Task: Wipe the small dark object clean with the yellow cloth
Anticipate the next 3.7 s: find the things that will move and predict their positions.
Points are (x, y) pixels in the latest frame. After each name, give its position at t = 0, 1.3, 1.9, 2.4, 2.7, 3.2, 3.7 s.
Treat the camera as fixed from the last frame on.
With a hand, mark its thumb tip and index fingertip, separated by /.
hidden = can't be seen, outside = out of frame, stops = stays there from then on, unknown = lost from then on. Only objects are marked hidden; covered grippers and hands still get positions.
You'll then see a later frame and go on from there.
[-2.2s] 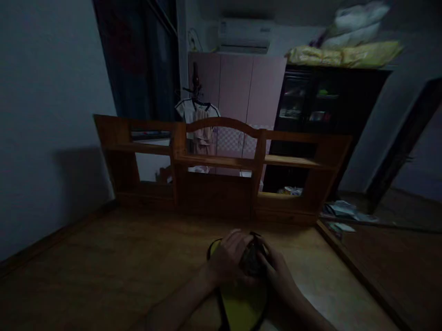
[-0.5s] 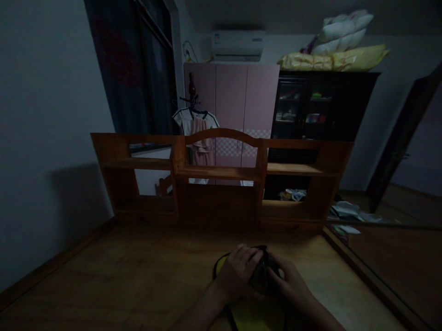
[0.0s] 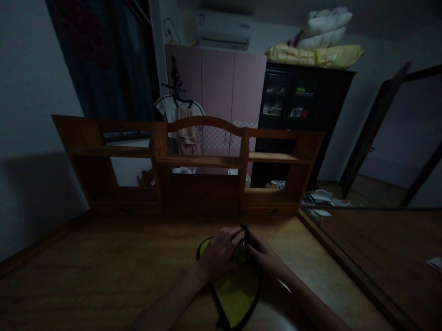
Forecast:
left hand: (239, 256)/(244, 234) (239, 257)/(236, 229) (228, 253)/(245, 236) (237, 260)/(245, 237) (243, 264)/(244, 236) (243, 260)/(239, 229) (236, 254)/(252, 245)
right hand: (244, 245)/(240, 232) (243, 240)/(240, 235) (243, 243)/(238, 234) (246, 244)/(242, 238) (247, 245)/(244, 241) (243, 248)/(238, 240) (242, 251)/(238, 241)

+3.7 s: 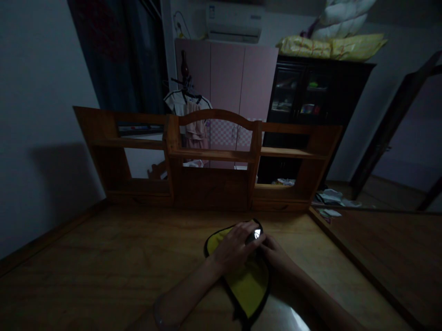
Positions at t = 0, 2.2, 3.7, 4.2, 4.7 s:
small dark glass object: (253, 238) (246, 234) (246, 234) (248, 235) (244, 229)
left hand: (249, 245)/(266, 237) (252, 245)/(248, 217) (250, 242)/(248, 217) (249, 247)/(255, 222) (253, 242)/(242, 210)
right hand: (255, 243)/(250, 234) (256, 240)/(248, 230) (257, 235)/(250, 234) (256, 237)/(253, 234) (261, 231)/(250, 233)

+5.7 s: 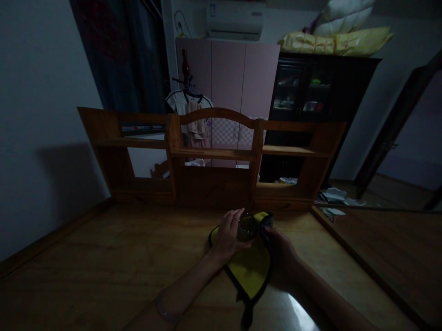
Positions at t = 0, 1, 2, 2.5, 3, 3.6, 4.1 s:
small dark glass object: (246, 228) (253, 239) (254, 239) (253, 240) (258, 238) stops
yellow cloth with black trim: (247, 261) (245, 270) (246, 273) (244, 272) (244, 262) (250, 270) (247, 251)
left hand: (252, 241)/(245, 210) (260, 254)/(259, 223) (263, 260)/(257, 221) (260, 259)/(259, 223) (255, 244)/(271, 238) (255, 258)/(266, 229) (252, 245)/(266, 230)
right hand: (265, 229)/(256, 228) (260, 241)/(252, 231) (259, 239)/(254, 231) (257, 242)/(252, 231) (260, 239)/(256, 231) (263, 237)/(257, 231) (259, 237)/(259, 223)

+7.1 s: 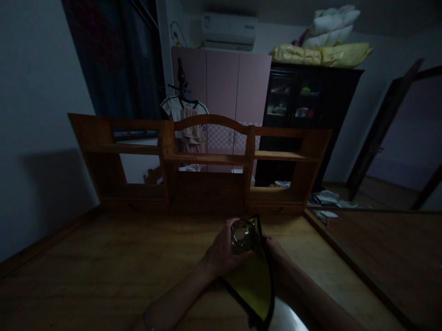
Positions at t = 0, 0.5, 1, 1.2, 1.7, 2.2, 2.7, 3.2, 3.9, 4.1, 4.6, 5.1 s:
small dark glass object: (242, 236) (246, 241) (247, 242) (247, 241) (245, 241) (250, 249) (250, 250) (245, 239) (248, 247) (248, 248) (247, 242) (251, 243)
yellow cloth with black trim: hidden hidden hidden (243, 277) (248, 278) (248, 282) (253, 285) (252, 283) (250, 280) (255, 283) (245, 276) (248, 273)
left hand: (253, 254)/(240, 220) (254, 264)/(243, 223) (255, 266)/(244, 225) (255, 266)/(244, 225) (253, 265)/(244, 225) (258, 273)/(254, 233) (259, 271)/(252, 232) (252, 254)/(245, 225) (254, 266)/(254, 232) (258, 271)/(253, 231) (251, 255)/(255, 231) (248, 261)/(263, 242)

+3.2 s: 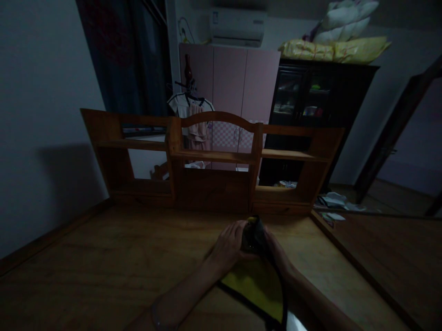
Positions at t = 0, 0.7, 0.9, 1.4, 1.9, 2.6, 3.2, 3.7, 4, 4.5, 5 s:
small dark glass object: (251, 238) (253, 246) (254, 247) (253, 241) (257, 242) (254, 235) (256, 235) (255, 241) stops
yellow cloth with black trim: (257, 282) (255, 279) (260, 283) (250, 274) (253, 272) (252, 272) (252, 268) (251, 267) (250, 268) (250, 274) (250, 277)
left hand: (258, 253)/(250, 224) (260, 265)/(260, 231) (263, 270)/(259, 230) (256, 254)/(261, 230) (253, 260)/(269, 242) (251, 248)/(266, 239) (256, 253)/(266, 238) (253, 259)/(263, 231) (248, 248)/(264, 234) (250, 249)/(266, 238) (258, 260)/(265, 236)

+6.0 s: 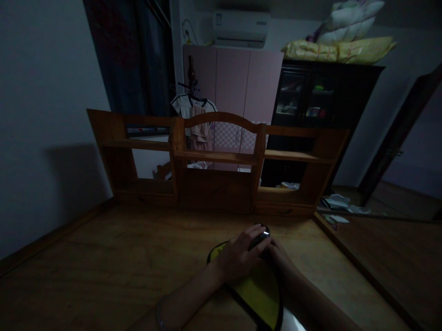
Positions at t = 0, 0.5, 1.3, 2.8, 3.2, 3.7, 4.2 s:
left hand: (262, 258)/(270, 241) (262, 258)/(270, 242) (258, 259)/(270, 241) (263, 267)/(269, 238) stops
right hand: (261, 242)/(258, 236) (259, 241)/(256, 235) (258, 250)/(256, 234) stops

